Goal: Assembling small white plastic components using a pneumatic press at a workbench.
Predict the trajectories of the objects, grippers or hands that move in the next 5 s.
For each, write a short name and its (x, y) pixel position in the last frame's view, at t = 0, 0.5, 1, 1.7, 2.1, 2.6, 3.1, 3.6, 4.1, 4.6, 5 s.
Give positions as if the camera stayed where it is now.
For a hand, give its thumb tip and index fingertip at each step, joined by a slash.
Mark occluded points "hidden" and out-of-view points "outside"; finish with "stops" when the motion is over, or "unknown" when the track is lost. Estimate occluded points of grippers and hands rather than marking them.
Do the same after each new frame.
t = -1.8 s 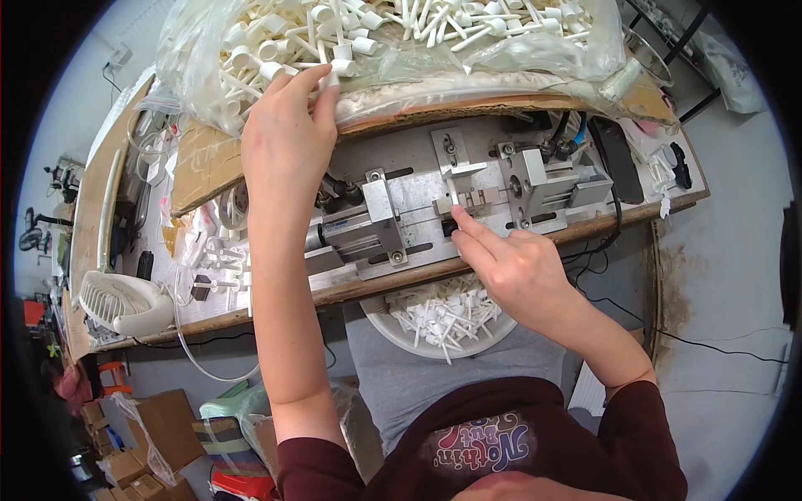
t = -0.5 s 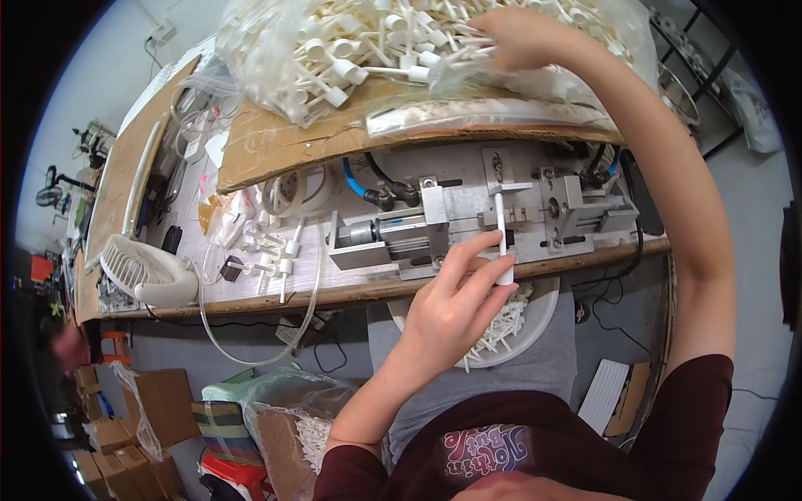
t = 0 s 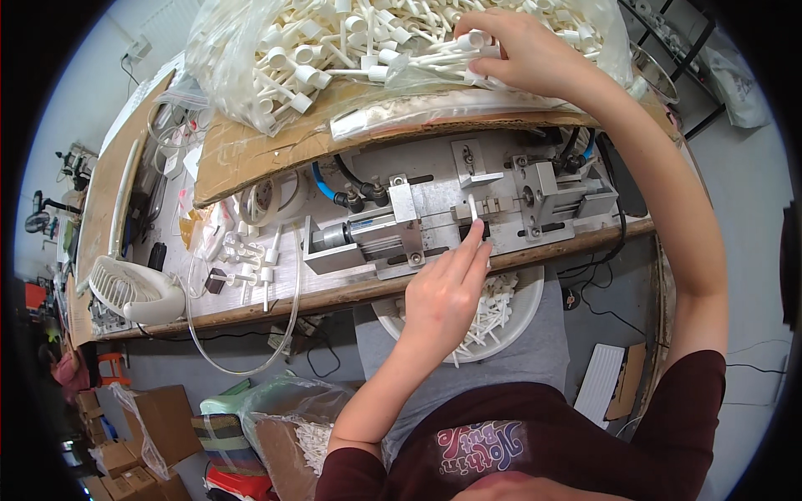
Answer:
white plastic stem with cap: (466, 43) (499, 36) (532, 105) (486, 232) (471, 209) (470, 202) (476, 222) hidden hidden hidden hidden
white plastic stem with cap: (476, 54) (521, 39) (550, 121) (431, 247) (421, 253) (449, 260) (463, 239) (474, 202) (463, 201) (476, 227) (472, 203)
white plastic stem with cap: hidden hidden hidden hidden hidden hidden hidden (483, 72) (550, 98) (539, 201) (552, 214)
left hand: (479, 269)/(483, 247) (479, 261)/(482, 239) (503, 251)/(491, 210) (439, 265)/(448, 250) (452, 292)/(418, 224) (463, 306)/(448, 266) (464, 285)/(467, 255) (481, 262)/(483, 238) (501, 259)/(486, 221) (486, 275)/(485, 248) (481, 261)/(480, 238)
right hand: (477, 65)/(461, 29) (513, 60)/(511, 41) (536, 135)/(537, 97) (501, 277)/(494, 252) (497, 278)/(485, 248) (494, 275)/(486, 248) (515, 124)/(513, 92) (480, 76)/(482, 58) (535, 89)/(520, 81) (551, 209)/(532, 194) (525, 259)/(545, 201)

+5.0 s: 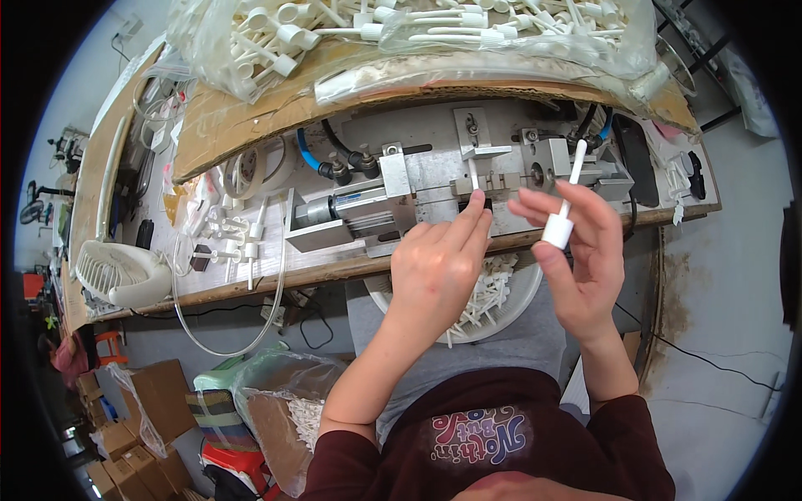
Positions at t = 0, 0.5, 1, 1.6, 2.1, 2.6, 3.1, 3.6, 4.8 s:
white plastic stem with cap: (474, 177) (483, 208) hidden hidden hidden hidden hidden hidden hidden
white plastic stem with cap: (566, 198) (512, 204) (474, 176) (481, 235) hidden hidden hidden hidden hidden
white plastic stem with cap: hidden hidden hidden (560, 154) (485, 210) (473, 175) hidden hidden hidden
white plastic stem with cap: hidden hidden hidden (523, 132) (433, 208) (440, 220) (467, 199) (472, 168) hidden
white plastic stem with cap: hidden hidden hidden hidden hidden hidden hidden (497, 37) (473, 236)
left hand: (481, 241)/(481, 215) (475, 170)/(465, 146) (450, 34)/(448, 33) (489, 131)/(519, 111) (458, 255)/(463, 207) (461, 273)/(464, 230) (469, 256)/(473, 226) (485, 240)/(483, 218) (485, 272)/(475, 200)
right hand: (531, 244)/(558, 181) (511, 253)/(519, 223) (495, 241)/(496, 233) (540, 239)/(546, 161) (495, 253)/(489, 229) (483, 244)/(485, 225) (543, 16)/outside (517, 31)/(501, 18) (524, 190)/(509, 151)

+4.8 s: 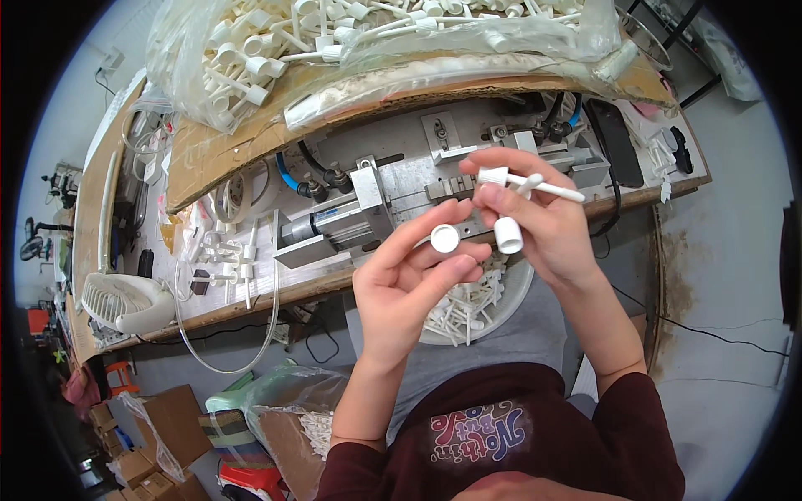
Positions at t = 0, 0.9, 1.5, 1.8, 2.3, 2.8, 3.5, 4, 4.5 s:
white plastic stem with cap: (441, 238) (449, 191) (448, 184) (452, 206) hidden hidden hidden hidden hidden
white plastic stem with cap: (526, 183) (532, 208) (521, 222) (483, 226) (447, 181) (453, 213) hidden hidden hidden
white plastic stem with cap: (510, 225) (534, 247) (536, 272) (527, 274) (546, 234) (528, 251) (447, 183) (446, 203) hidden
white plastic stem with cap: hidden hidden hidden hidden (550, 248) (552, 237) (554, 220) (458, 213) (445, 180)
left hand: (461, 271)/(444, 203) (466, 252)/(465, 225) (474, 259)/(468, 227) (483, 276)/(479, 240) (460, 244)/(461, 219) (507, 310)/(507, 267) (460, 243)/(461, 219) (477, 275)/(466, 239) (460, 244)/(459, 222)
right hand: (490, 188)/(473, 151) (515, 222)/(502, 210) (502, 251)/(499, 240) (502, 237)/(500, 248) (552, 206)/(538, 239) (539, 234)/(518, 248) (556, 219)/(534, 203) (492, 145)/(480, 128) (436, 37)/(416, 23)

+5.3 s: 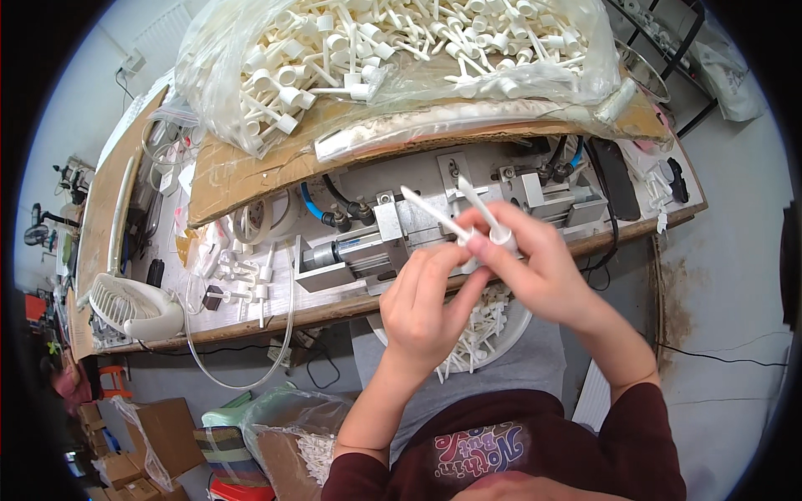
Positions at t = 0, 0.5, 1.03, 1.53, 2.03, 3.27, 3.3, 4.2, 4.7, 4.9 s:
white plastic stem with cap: (441, 219) (460, 230) (459, 224) hidden hidden hidden hidden hidden hidden hidden
white plastic stem with cap: (484, 210) (539, 224) (545, 238) (461, 236) (459, 219) hidden hidden hidden hidden hidden
white plastic stem with cap: hidden hidden hidden hidden (465, 85) (461, 238) (461, 238) hidden hidden hidden
white plastic stem with cap: hidden hidden hidden hidden hidden (368, 95) (366, 99) (460, 230) (457, 217) (460, 217)
white plastic stem with cap: hidden hidden hidden hidden hidden hidden hidden hidden (430, 70) (441, 52)
left hand: (481, 269)/(467, 234) (470, 283)/(470, 260) (485, 284)/(487, 255) (466, 282)/(466, 259) (465, 276)/(467, 254) (383, 100)/(355, 98) (379, 102)/(351, 100) (468, 291)/(468, 268) (464, 275)/(466, 253) (467, 274)/(468, 254)
right hand: (477, 235)/(464, 215) (531, 245)/(524, 261) (544, 249)/(519, 241) (509, 87)/(503, 72) (467, 98)/(472, 85) (472, 249)/(477, 234) (470, 228)/(478, 212) (470, 61)/(466, 44) (452, 66)/(456, 56) (459, 57)/(466, 45)

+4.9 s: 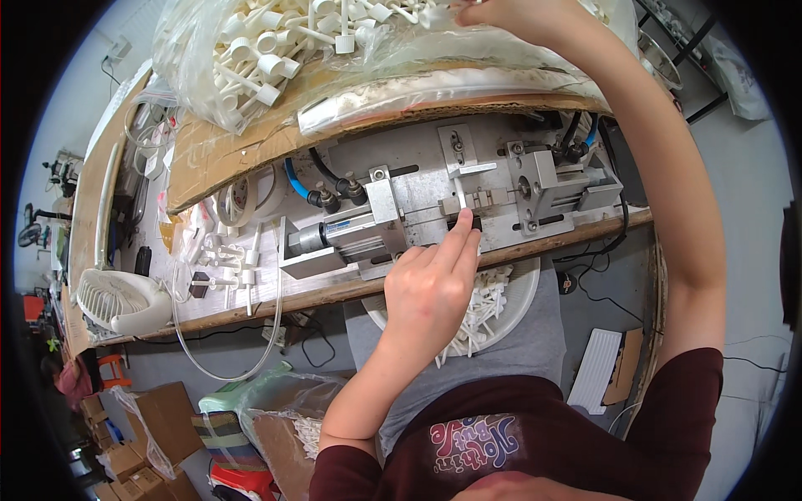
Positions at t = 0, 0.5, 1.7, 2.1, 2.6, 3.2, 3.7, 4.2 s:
white plastic stem with cap: (461, 195) (469, 228) (473, 261) hidden hidden hidden hidden hidden
white plastic stem with cap: (441, 15) (496, 247) (485, 224) (459, 198) (460, 265) hidden hidden hidden
white plastic stem with cap: hidden hidden hidden hidden hidden (458, 28) (470, 246) (460, 260)
left hand: (467, 258)/(469, 236) (478, 283)/(473, 237) (469, 314)/(475, 290) (473, 347)/(474, 317) (479, 358)/(483, 316) (476, 358)/(479, 330) (452, 303)/(442, 248) (468, 307)/(466, 273)
right hand: (462, 20)/(470, 8) (506, 251)/(489, 213) (498, 269)/(498, 244) (481, 264)/(478, 244) (521, 15)/outside (480, 25)/(469, 17) (499, 247)/(480, 224) (540, 235)/(527, 220)

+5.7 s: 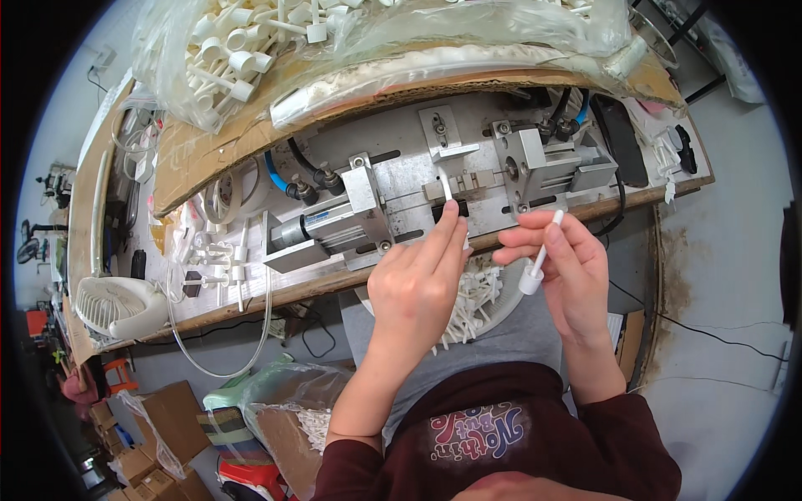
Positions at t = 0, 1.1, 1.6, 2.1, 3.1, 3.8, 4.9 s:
left hand: (460, 249)/(460, 224) (460, 246)/(459, 220) (470, 290)/(468, 260) (542, 404)/(538, 395) (521, 395)/(516, 391) (522, 381)/(516, 375) unknown
right hand: (543, 228)/(516, 200) (536, 285)/(526, 278) (559, 384)/(559, 377) (559, 425)/(551, 416) (519, 382)/(524, 372) (502, 355)/(504, 312) (503, 350)/(499, 320)

